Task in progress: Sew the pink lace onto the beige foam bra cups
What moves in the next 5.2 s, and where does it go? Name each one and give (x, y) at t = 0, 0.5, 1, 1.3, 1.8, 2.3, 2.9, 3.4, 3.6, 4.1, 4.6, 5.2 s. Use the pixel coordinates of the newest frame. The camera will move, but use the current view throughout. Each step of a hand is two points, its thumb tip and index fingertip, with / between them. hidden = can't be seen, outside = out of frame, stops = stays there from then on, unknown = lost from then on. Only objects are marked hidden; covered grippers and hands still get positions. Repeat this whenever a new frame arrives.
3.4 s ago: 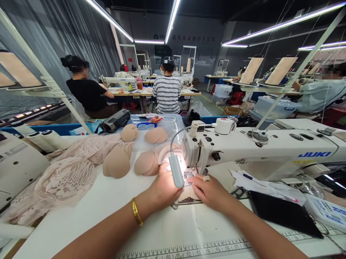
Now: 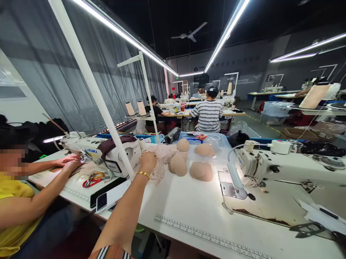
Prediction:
pink lace piece: hidden (208, 246) (209, 215) (232, 205) (237, 198) (233, 194) (237, 219) (236, 220) (230, 217) (226, 221) (221, 218) (229, 224)
pink lace piece: hidden hidden hidden hidden (243, 226) (180, 182) stops
beige foam bra cup: hidden hidden hidden hidden hidden hidden hidden hidden hidden hidden (207, 168) (223, 202)
dark metal thread snips: (307, 229) (307, 229) (284, 215) (270, 210) (238, 211) (273, 215) (305, 214) stops
left hand: (160, 154)/(157, 150) (216, 204)/(214, 206) (221, 194)/(215, 194) (257, 203)/(241, 201) (266, 217)/(249, 197) (185, 169)/(182, 160) (225, 193)/(222, 196) (234, 199)/(224, 203) (234, 197)/(222, 201) (225, 189)/(217, 195) (204, 167)/(205, 166) (213, 192)/(210, 195)

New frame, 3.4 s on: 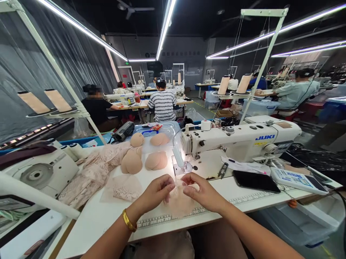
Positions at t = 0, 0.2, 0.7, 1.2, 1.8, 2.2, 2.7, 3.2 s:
pink lace piece: (180, 200) (176, 200) (174, 204) (172, 203) (177, 205) (176, 208) (167, 177) (176, 173)
beige foam bra cup: hidden hidden hidden (159, 161) (172, 188) (173, 194) (169, 178) (177, 174)
left hand: (177, 183)/(171, 190) (177, 181)/(170, 188) (171, 177)/(166, 184) (156, 161)/(158, 159) (163, 183)/(161, 186) (177, 199)/(177, 185) (168, 191)/(168, 194) (179, 177)/(177, 184)
right hand: (184, 186)/(184, 185) (183, 181)/(185, 185) (182, 174)/(184, 180) (182, 174)/(182, 178) (185, 173)/(184, 173) (183, 188)/(179, 183) (180, 180)/(180, 184) (192, 175)/(187, 179)

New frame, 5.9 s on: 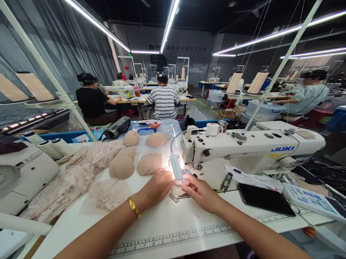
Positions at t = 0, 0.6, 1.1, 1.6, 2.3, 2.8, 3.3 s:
pink lace piece: (176, 184) (160, 201) (166, 231) (165, 212) (172, 213) (182, 229) (191, 214)
beige foam bra cup: (176, 184) (164, 215) (169, 224) (174, 212) (178, 211) (182, 202) (185, 192)
left hand: (173, 183)/(177, 187) (168, 211)/(172, 202) (169, 236)/(172, 210) (161, 200)/(166, 194) (169, 194)/(171, 189) (176, 239)/(181, 237) (175, 211)/(186, 214)
right hand: (184, 186)/(181, 182) (177, 227)/(169, 212) (187, 218)/(186, 192) (185, 216)/(191, 191) (187, 216)/(191, 192) (192, 200)/(183, 196) unknown

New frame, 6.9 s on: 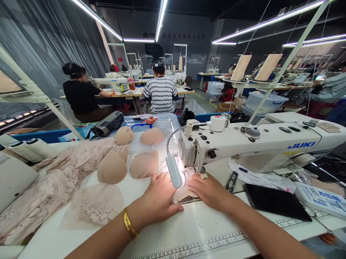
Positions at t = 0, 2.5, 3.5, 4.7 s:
pink lace piece: (183, 187) (185, 184) (182, 183) (176, 180)
beige foam bra cup: (182, 187) (186, 184) (182, 183) (175, 179)
left hand: (184, 208)/(182, 187) (177, 186)/(177, 190) (174, 185)/(174, 189) unknown
right hand: (192, 185)/(190, 190) (198, 176)/(192, 176) (197, 178)/(195, 179) (193, 182)/(188, 183)

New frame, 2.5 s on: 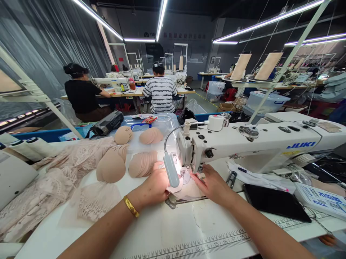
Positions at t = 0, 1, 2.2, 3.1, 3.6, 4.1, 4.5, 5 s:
pink lace piece: (183, 183) (179, 183) (173, 180) (161, 167) stops
pink lace piece: (96, 202) (96, 202) (96, 202) (129, 234) (136, 247) outside outside (143, 258)
beige foam bra cup: (183, 183) (181, 182) (175, 177) (167, 160) stops
right hand: (196, 176)/(191, 175) (196, 178)/(193, 179) (191, 182)/(186, 183) (176, 215)/(171, 216) (131, 253)/(134, 221) (149, 240)/(154, 241) (158, 217)/(164, 221) (163, 205)/(167, 211)

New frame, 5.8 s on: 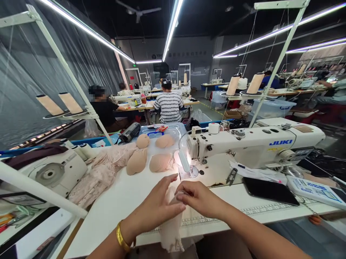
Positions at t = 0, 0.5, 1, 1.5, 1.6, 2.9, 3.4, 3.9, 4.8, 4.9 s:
pink lace piece: (172, 219) (171, 180) (171, 179) (172, 179) (172, 179) (192, 178) (191, 178) (187, 180) (177, 205) (178, 205)
beige foam bra cup: (173, 196) (171, 179) (177, 180) (180, 180) (180, 180) (192, 178) (191, 179) (187, 180) (183, 215) (183, 213)
left hand: (181, 205)/(179, 180) (164, 186)/(163, 190) (179, 185)/(176, 189) (183, 183)/(183, 188) (184, 183)/(186, 186) (189, 176)/(192, 177) (190, 173)/(192, 173) unknown
right hand: (179, 197)/(179, 200) (187, 184)/(177, 186) (192, 182)/(187, 187) (198, 183)/(192, 187) (199, 184)/(192, 187) (201, 177)/(195, 179) (201, 176)/(195, 178) (195, 177)/(192, 176) (191, 212)/(190, 193) (190, 210)/(189, 192)

